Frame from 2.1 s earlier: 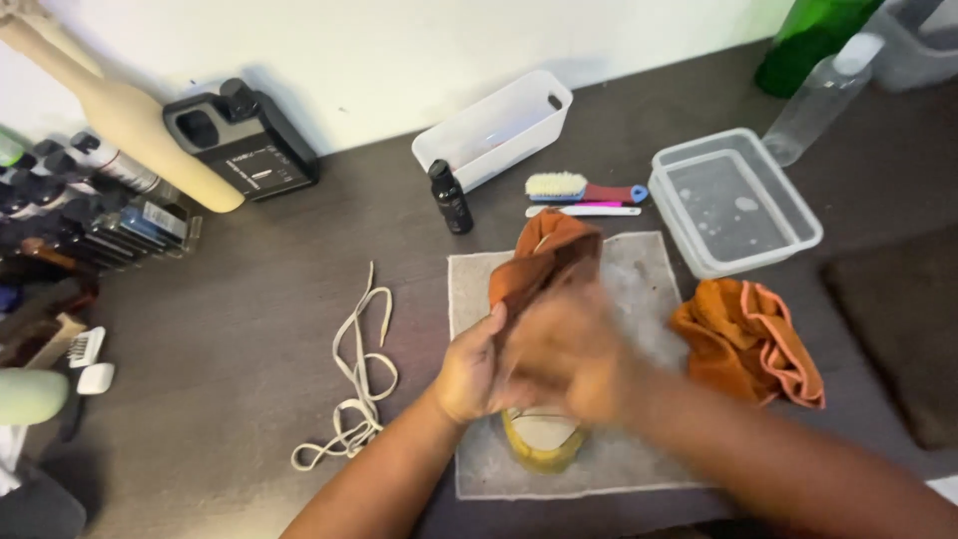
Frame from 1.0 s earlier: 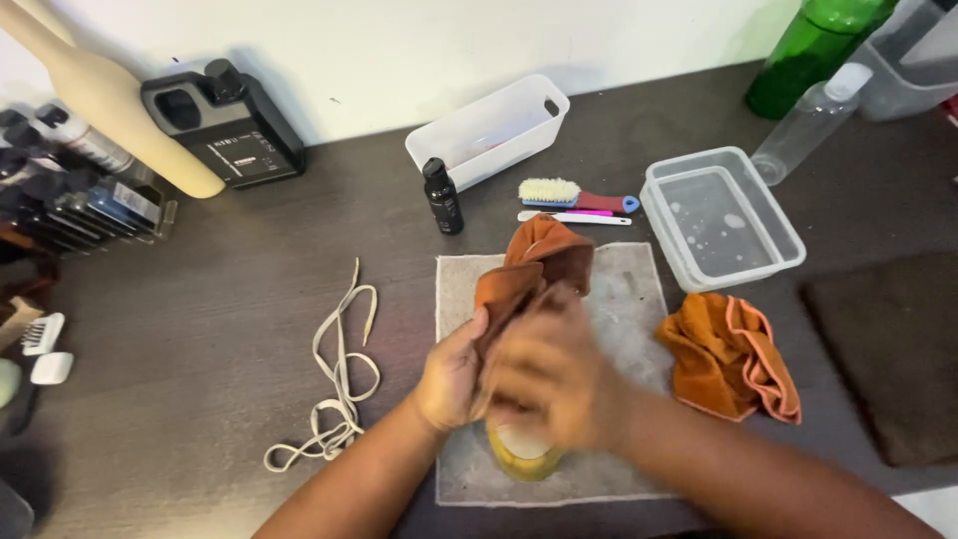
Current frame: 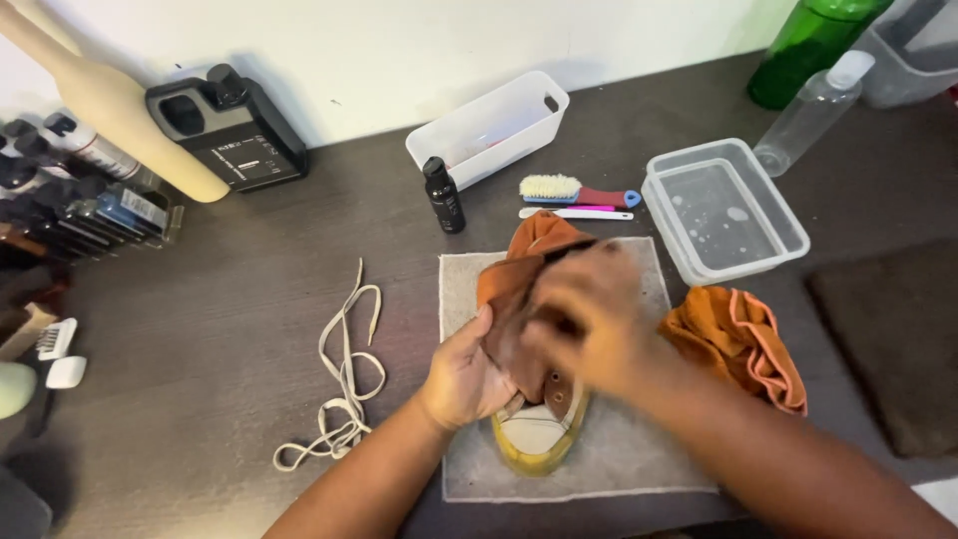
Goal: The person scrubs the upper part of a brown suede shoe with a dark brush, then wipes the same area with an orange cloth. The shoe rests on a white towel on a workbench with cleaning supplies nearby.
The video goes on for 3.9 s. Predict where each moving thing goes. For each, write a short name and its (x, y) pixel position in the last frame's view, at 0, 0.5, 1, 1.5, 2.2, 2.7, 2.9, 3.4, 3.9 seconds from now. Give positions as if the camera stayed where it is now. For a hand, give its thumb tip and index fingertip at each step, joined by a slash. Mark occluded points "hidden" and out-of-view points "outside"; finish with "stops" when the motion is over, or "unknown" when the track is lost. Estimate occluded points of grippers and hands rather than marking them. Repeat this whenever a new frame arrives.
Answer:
dark bristle brush: (566, 307) (512, 389) (565, 323) hidden hidden (529, 397) (548, 367) (520, 395) (568, 307)
left hand: (477, 297)/(536, 302) (480, 297)/(531, 295) (484, 311)/(542, 285) (479, 311)/(537, 289) (484, 308)/(543, 286) (478, 308)/(536, 287) (466, 306)/(526, 289) stops
right hand: (523, 346)/(529, 310) (498, 450)/(482, 411) (525, 371)/(530, 343) (503, 425)/(498, 394) (513, 419)/(508, 388) (510, 453)/(496, 418) (513, 400)/(517, 362) (493, 458)/(485, 414) (524, 361)/(532, 331)

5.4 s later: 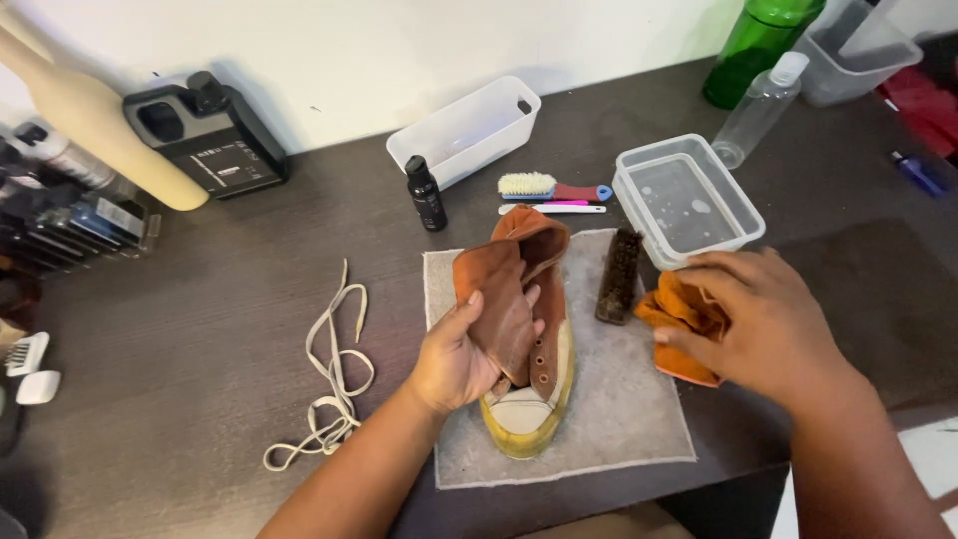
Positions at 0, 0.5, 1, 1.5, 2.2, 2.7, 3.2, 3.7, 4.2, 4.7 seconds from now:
orange cloth: (686, 320) (686, 300) (465, 284) (482, 339) (562, 321) (484, 335) (535, 393) (469, 332) (529, 332) (499, 330)
left hand: (477, 295)/(516, 272) (461, 286)/(515, 268) (459, 280)/(512, 267) (459, 287)/(507, 291) (456, 278)/(511, 268) (457, 283)/(509, 281) (459, 283)/(515, 272) (453, 275)/(504, 273) (455, 281)/(514, 281) (458, 281)/(518, 276)
right hand: (657, 337)/(679, 281) (699, 321)/(704, 278) (506, 318)/(458, 275) (528, 370)/(472, 340) (591, 331)/(550, 280) (532, 357)/(481, 329) (582, 381)/(527, 374) (488, 384)/(470, 324) (560, 335)/(554, 272) (525, 364)/(494, 326)

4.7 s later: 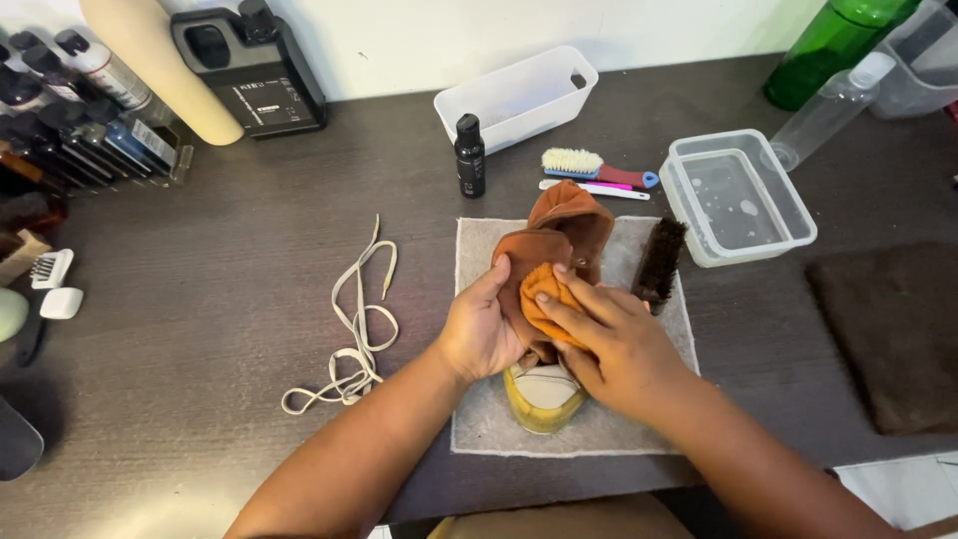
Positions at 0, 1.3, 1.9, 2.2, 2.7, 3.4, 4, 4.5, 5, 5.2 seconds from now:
orange cloth: (554, 304) (608, 270) (563, 348) (605, 265) (540, 322) (528, 278) (619, 338) (596, 325) (626, 312) (630, 317)
right hand: (564, 344)/(540, 302) (603, 305)/(575, 265) (587, 359)/(547, 348) (624, 272)/(615, 220) (556, 361)/(509, 331) (537, 325)/(500, 288) (647, 336)/(646, 261) (562, 366)/(612, 256) (624, 314)/(615, 280) (630, 313)/(620, 293)

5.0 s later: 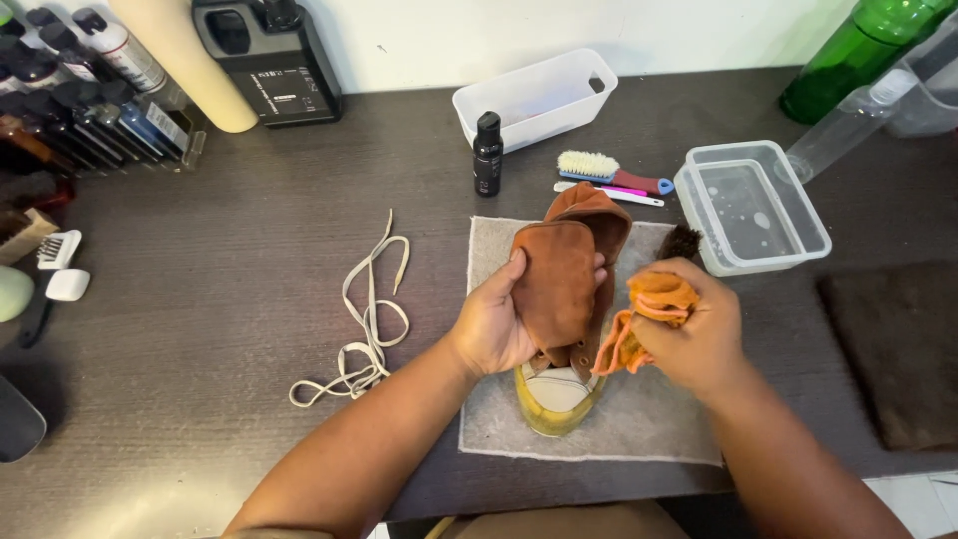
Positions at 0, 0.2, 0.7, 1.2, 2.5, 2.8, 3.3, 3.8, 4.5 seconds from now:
orange cloth: (644, 314) (647, 320) (661, 308) (666, 319) (670, 305) (681, 309) (680, 314) (679, 325) (673, 329)
right hand: (640, 316)/(634, 282) (646, 316)/(638, 295) (654, 298)/(656, 279) (653, 302)/(673, 274) (648, 305)/(682, 242) (650, 302)/(669, 277) (650, 310)/(667, 274) (655, 296)/(670, 313) (645, 302)/(661, 324)

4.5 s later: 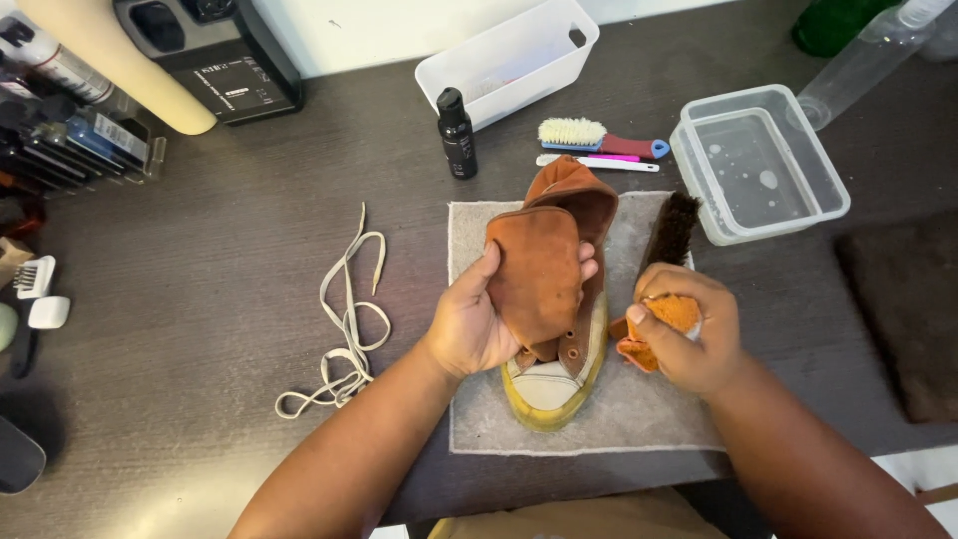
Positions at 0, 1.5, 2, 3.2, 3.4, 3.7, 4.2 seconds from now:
orange cloth: (659, 325) (666, 278) (657, 286) (681, 272) (685, 275) (665, 283) (676, 282)
right hand: (625, 296)/(645, 318) (625, 298)/(660, 235) (623, 279)/(649, 244) (636, 282)/(633, 245) (628, 288)/(642, 248) (627, 291)/(652, 262) (638, 281)/(654, 267)

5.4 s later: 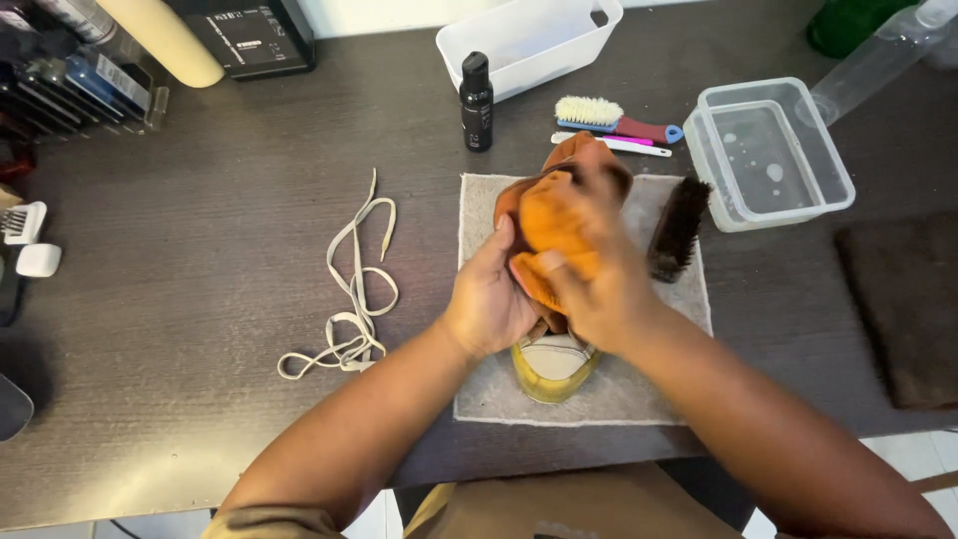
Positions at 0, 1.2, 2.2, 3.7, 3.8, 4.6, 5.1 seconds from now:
brown suede shoe: (555, 269) (554, 268) (574, 263) (572, 264) (572, 265) (563, 266) (558, 264)
orange cloth: (554, 240) (523, 253) (754, 195) (640, 267) (655, 254) (658, 204) (556, 282)
left hand: (506, 211)/(565, 203) (522, 228)/(568, 215) (529, 215)/(590, 208) (529, 203)/(588, 200) (529, 202)/(589, 199) (516, 209)/(571, 210) (521, 218)/(578, 221)
right hand: (559, 241)/(574, 182) (527, 245)/(507, 203) (726, 184)/(757, 146) (639, 286)/(641, 238) (653, 271)/(643, 222) (600, 276)/(608, 201) (558, 333)/(526, 272)

